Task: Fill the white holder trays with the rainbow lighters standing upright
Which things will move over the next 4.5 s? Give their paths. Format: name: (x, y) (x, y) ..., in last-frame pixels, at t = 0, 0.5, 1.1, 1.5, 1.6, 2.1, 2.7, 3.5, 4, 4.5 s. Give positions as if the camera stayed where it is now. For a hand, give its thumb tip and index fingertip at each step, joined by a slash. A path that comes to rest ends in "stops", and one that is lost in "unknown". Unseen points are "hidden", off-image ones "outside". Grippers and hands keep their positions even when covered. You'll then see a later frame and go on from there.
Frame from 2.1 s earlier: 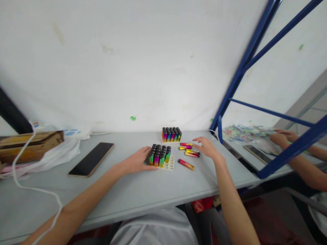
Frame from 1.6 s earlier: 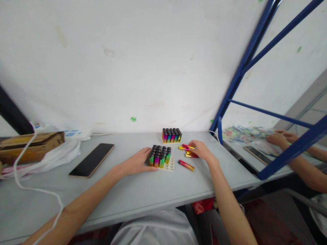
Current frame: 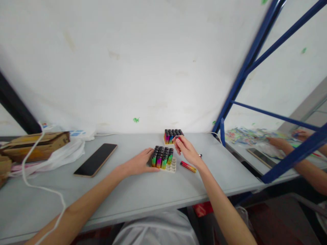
pink-red and gold lighter: (177, 144) (170, 159) stops
shiny gold rainbow lighter: (195, 154) (195, 154) (195, 154) (195, 154) (195, 154) (195, 154) (193, 147) (180, 142) (178, 146) (181, 143)
right hand: (175, 140)/(173, 145) (169, 160)/(169, 159) (169, 160)/(170, 158) (170, 158)/(171, 155) (173, 154)/(174, 153) (197, 154)/(195, 152) (194, 150)/(194, 148) (179, 136)/(176, 142) (176, 138)/(180, 150) (177, 135)/(176, 147)

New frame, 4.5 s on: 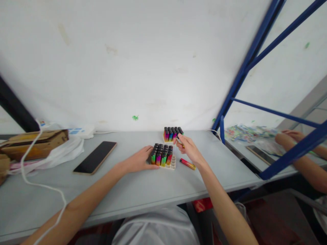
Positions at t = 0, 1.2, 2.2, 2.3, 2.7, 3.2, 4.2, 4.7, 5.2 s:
shiny gold rainbow lighter: (180, 140) (170, 160) stops
magenta and yellow lighter: (186, 145) (186, 145) (186, 145) (186, 145) (185, 147) (185, 135) (182, 141) (184, 139) (179, 141)
right hand: (176, 133)/(175, 145) (167, 154)/(170, 155) (170, 154)/(175, 153) (179, 143)/(181, 147) (185, 149)/(185, 148) (183, 138)/(182, 135) (179, 133)/(176, 135) (178, 136)/(183, 145) (178, 134)/(174, 140)

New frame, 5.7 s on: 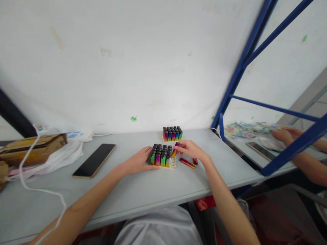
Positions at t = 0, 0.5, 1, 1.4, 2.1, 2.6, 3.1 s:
red and gold lighter: (195, 161) (195, 161) (195, 161) (191, 152) (183, 136) stops
right hand: (173, 148)/(175, 152) (174, 152)/(176, 155) (192, 150)/(194, 148) (191, 153)/(186, 147) (182, 132)/(181, 135) (182, 128)/(182, 141) (181, 128)/(178, 141)

